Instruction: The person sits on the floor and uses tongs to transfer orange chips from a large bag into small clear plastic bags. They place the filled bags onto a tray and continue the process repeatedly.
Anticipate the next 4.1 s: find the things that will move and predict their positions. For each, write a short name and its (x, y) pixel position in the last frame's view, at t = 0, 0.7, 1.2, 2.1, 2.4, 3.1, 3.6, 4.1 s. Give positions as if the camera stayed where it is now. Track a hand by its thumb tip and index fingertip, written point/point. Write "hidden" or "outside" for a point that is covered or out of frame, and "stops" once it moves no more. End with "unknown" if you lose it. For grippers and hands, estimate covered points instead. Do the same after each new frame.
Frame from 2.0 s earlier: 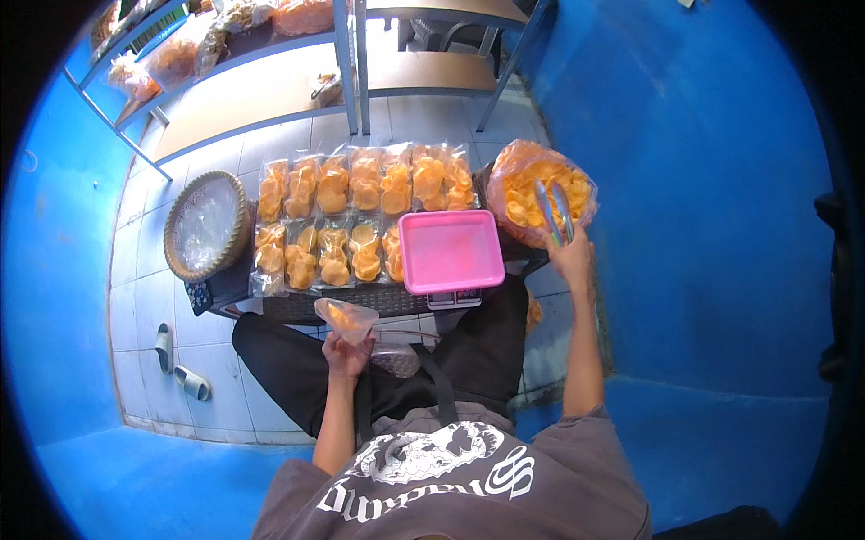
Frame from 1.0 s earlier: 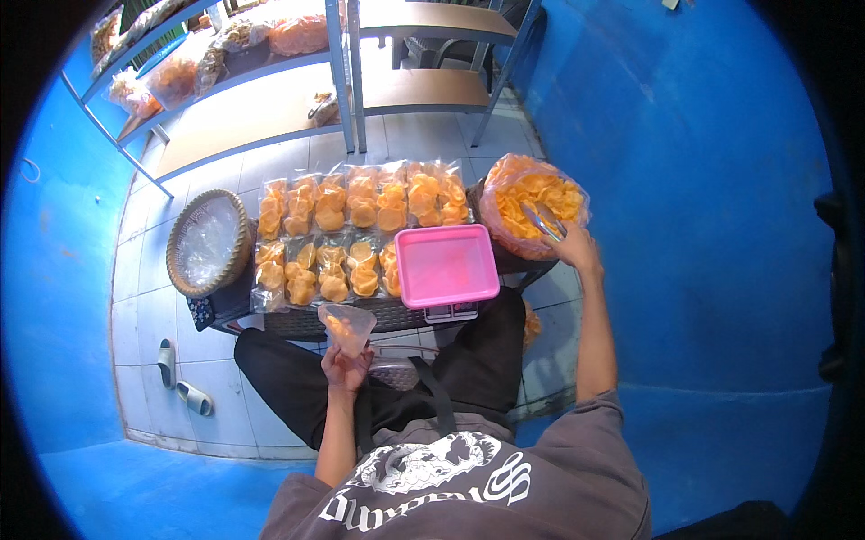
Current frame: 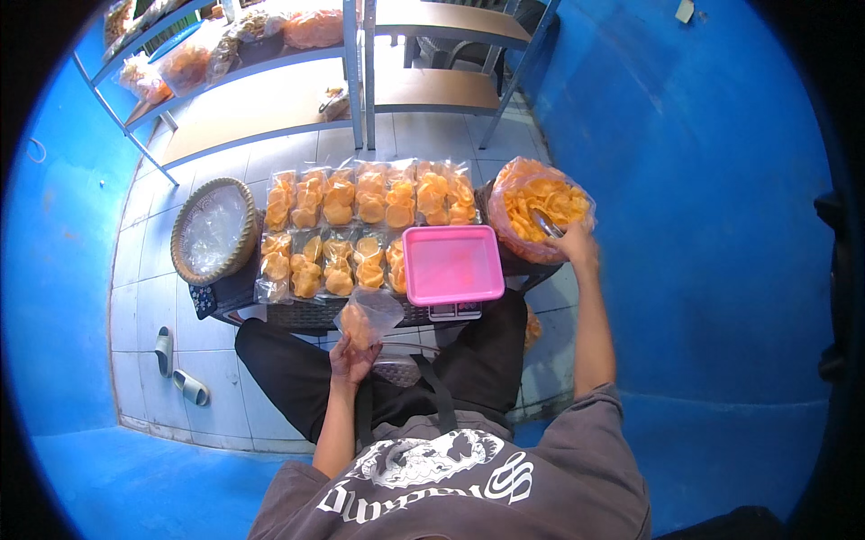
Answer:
metal tongs with green handle: (547, 225) (547, 225) (544, 233) (496, 318) (482, 338) (464, 344) (458, 343) (561, 240)
small clear plastic bag: (366, 317) (368, 317) (371, 317) (394, 320) (414, 333) (405, 339) (392, 335) (373, 327)
orange chips: hidden hidden hidden (441, 312) (431, 341) hidden hidden hidden
left hand: (344, 334)/(358, 315) (340, 329)/(358, 312) (345, 326)/(363, 311) (359, 323)/(375, 311) (384, 329)/(395, 317) (390, 338)/(399, 320) (371, 339)/(377, 318) (345, 335)/(361, 317)
right hand: (546, 241)/(558, 234) (542, 239)/(552, 230) (541, 245)/(549, 248) (516, 341)/(505, 310) (506, 355)/(493, 324) (483, 363)/(469, 329) (478, 361)/(472, 326) (558, 246)/(570, 235)

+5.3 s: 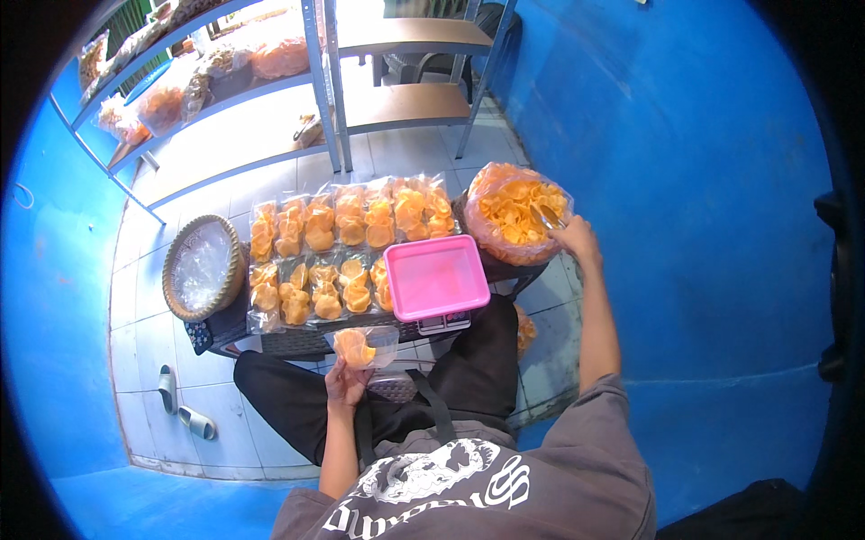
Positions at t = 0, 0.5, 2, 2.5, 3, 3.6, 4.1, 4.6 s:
metal tongs with green handle: (550, 220) (513, 218) (521, 227) (536, 220) (510, 225) (504, 268) (453, 338) (451, 286)
small clear plastic bag: (362, 347) (359, 347) (363, 345) (366, 345) (368, 344) (371, 339) (389, 351) (370, 329)
left hand: (339, 357)/(351, 339) (336, 358)/(350, 340) (341, 357)/(354, 338) (343, 355)/(356, 337) (342, 354)/(357, 337) (344, 351)/(356, 336) (361, 357)/(369, 337) (346, 348)/(363, 334)
right hand: (549, 230)/(560, 226) (511, 230)/(525, 223) (517, 231)/(522, 236) (535, 228)/(542, 221) (515, 238)/(523, 225) (515, 280)/(502, 270) (476, 351)/(462, 332) (458, 332)/(450, 307)

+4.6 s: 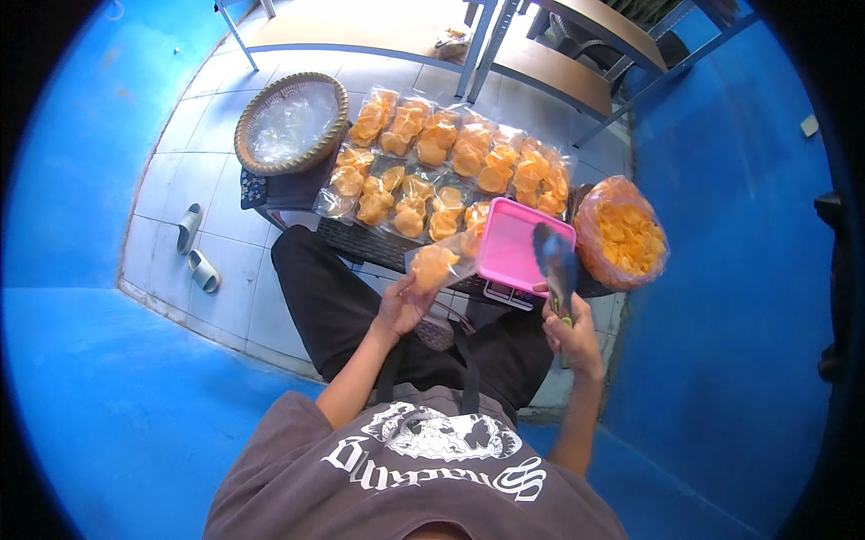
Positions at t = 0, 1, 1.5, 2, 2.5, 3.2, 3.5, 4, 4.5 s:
metal tongs with green handle: (557, 273) (562, 306) (579, 347) (579, 350) (578, 349) (578, 346) stops
small clear plastic bag: (439, 265) (479, 337) (523, 239) (522, 237) (522, 237) (358, 195) (354, 192) (365, 166) (368, 185)
left hand: (408, 271)/(429, 265) (466, 344)/(490, 323) (522, 261)/(529, 235) (518, 250)/(523, 228) (521, 248)/(522, 228) (346, 186)/(343, 175) (338, 182)/(336, 181) (354, 158)/(351, 153) (374, 186)/(366, 193)
right hand: (542, 320)/(543, 291) (528, 335)/(542, 312) (559, 336)/(571, 333) (559, 341)/(568, 333) (559, 342)/(568, 331) stops

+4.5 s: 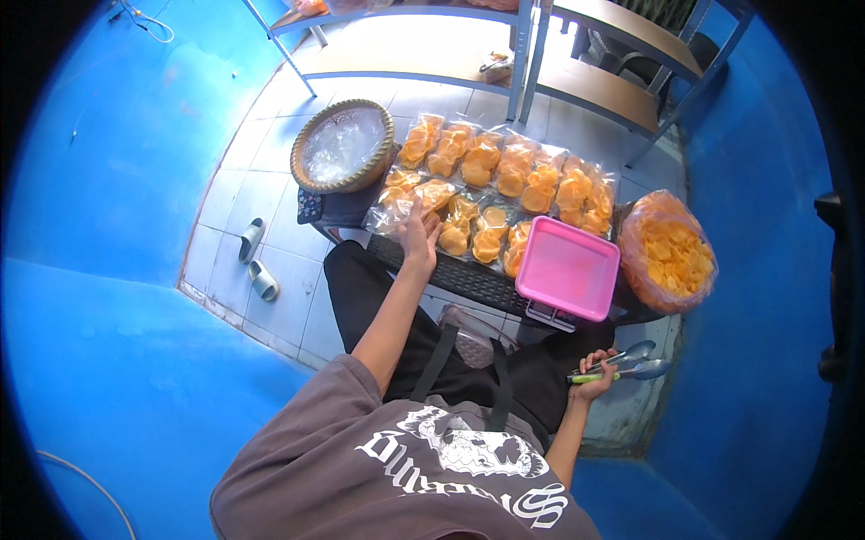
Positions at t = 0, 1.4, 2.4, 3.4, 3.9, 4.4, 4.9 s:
metal tongs with green handle: (620, 366) (619, 368) (621, 368) (620, 363) (620, 364) (619, 364) (606, 355)
small clear plastic bag: hidden hidden hidden hidden (353, 152) (333, 136) (411, 218)
left hand: (422, 206)/(416, 213) (406, 234)/(390, 236) (422, 201)/(416, 180) (346, 148)/(344, 135) (371, 153)/(368, 147) (319, 129)/(320, 129) (385, 209)/(399, 195)
right hand: (605, 361)/(611, 348) (608, 363)/(611, 350) (606, 363)/(611, 350) (606, 359)/(612, 348) (606, 361)/(611, 350) (605, 360)/(610, 348) (585, 345)/(586, 342)

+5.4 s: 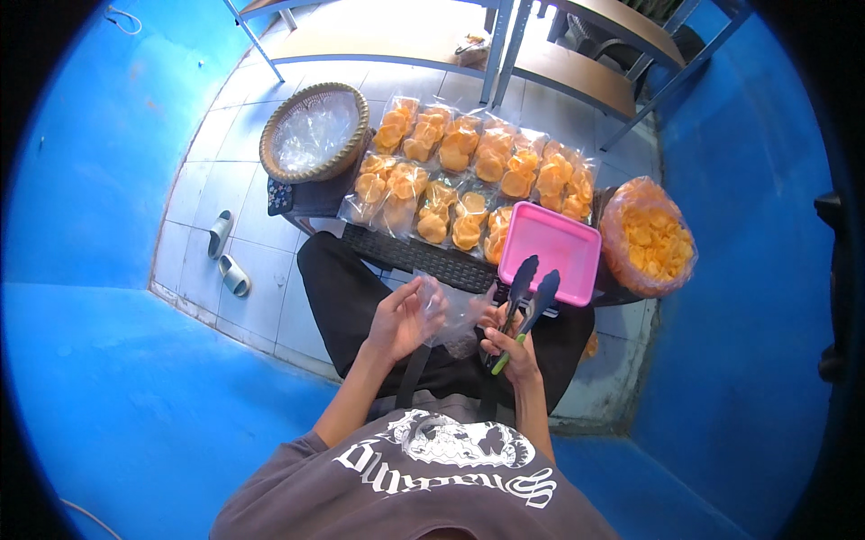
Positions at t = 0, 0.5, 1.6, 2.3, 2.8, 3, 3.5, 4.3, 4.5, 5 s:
metal tongs with green handle: (522, 310) (534, 311) (489, 306) (520, 285) (520, 289) (527, 284) (537, 283) (547, 288) (560, 292) (545, 289)
small clear plastic bag: (451, 313) (449, 305) (469, 336) (465, 317) (466, 322) (468, 315) (474, 313) (478, 314) (478, 313) (474, 322)
left hand: (414, 278)/(432, 282) (391, 261)/(405, 267) (471, 324)/(471, 322) (460, 322)/(460, 316) (475, 321)/(466, 304) (460, 315)/(456, 305) (457, 317)/(458, 308) (455, 325)/(461, 313) (456, 333)/(464, 321) (457, 338)/(464, 267)
right hand: (488, 329)/(504, 322) (492, 331)/(514, 322) (457, 345)/(473, 318) (481, 317)/(500, 298) (478, 317)/(496, 301) (488, 315)/(507, 302) (488, 314)/(512, 294) (493, 325)/(517, 294) (496, 329)/(523, 294) (496, 325)/(518, 303)

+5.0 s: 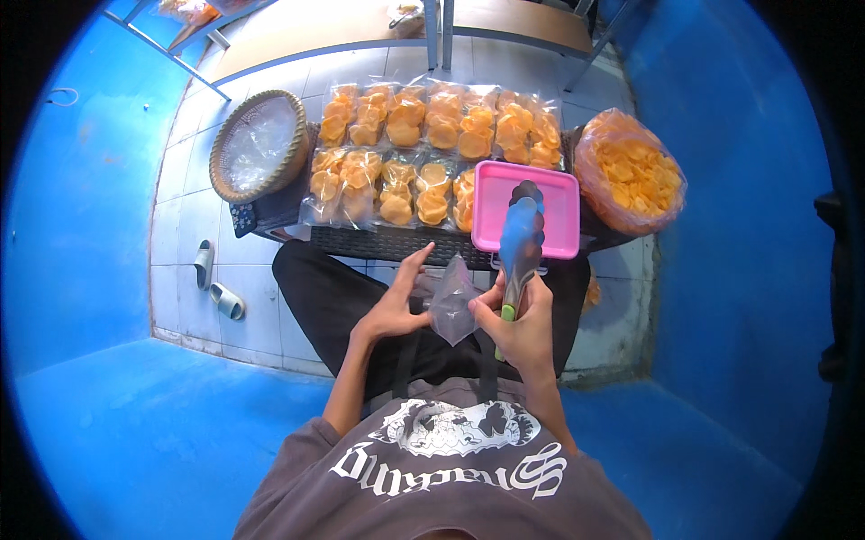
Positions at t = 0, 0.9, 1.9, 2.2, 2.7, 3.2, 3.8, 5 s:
metal tongs with green handle: (519, 252) (656, 219) (508, 239) (491, 252) (658, 204) (638, 192) (650, 199) (638, 219)
small clear plastic bag: (453, 301) (446, 275) (433, 236) (433, 237) (397, 226) (381, 216) (409, 223) (435, 235)
orange chips: hidden hidden (460, 215) (417, 242) (405, 238) (395, 236) (411, 241) (415, 243)
left hand: (442, 318)/(434, 243) (456, 299)/(446, 247) (439, 257)/(412, 220) (441, 259)/(413, 217) (421, 250)/(407, 217) (420, 250)/(407, 221) (434, 254)/(416, 225) (437, 253)/(414, 225)
right hand: (473, 302)/(492, 273) (641, 228)/(651, 235) (513, 277)/(515, 255) (489, 283)/(497, 254) (650, 220)/(668, 216) (628, 193)/(642, 203) (639, 208)/(652, 205) (632, 219)/(631, 216)

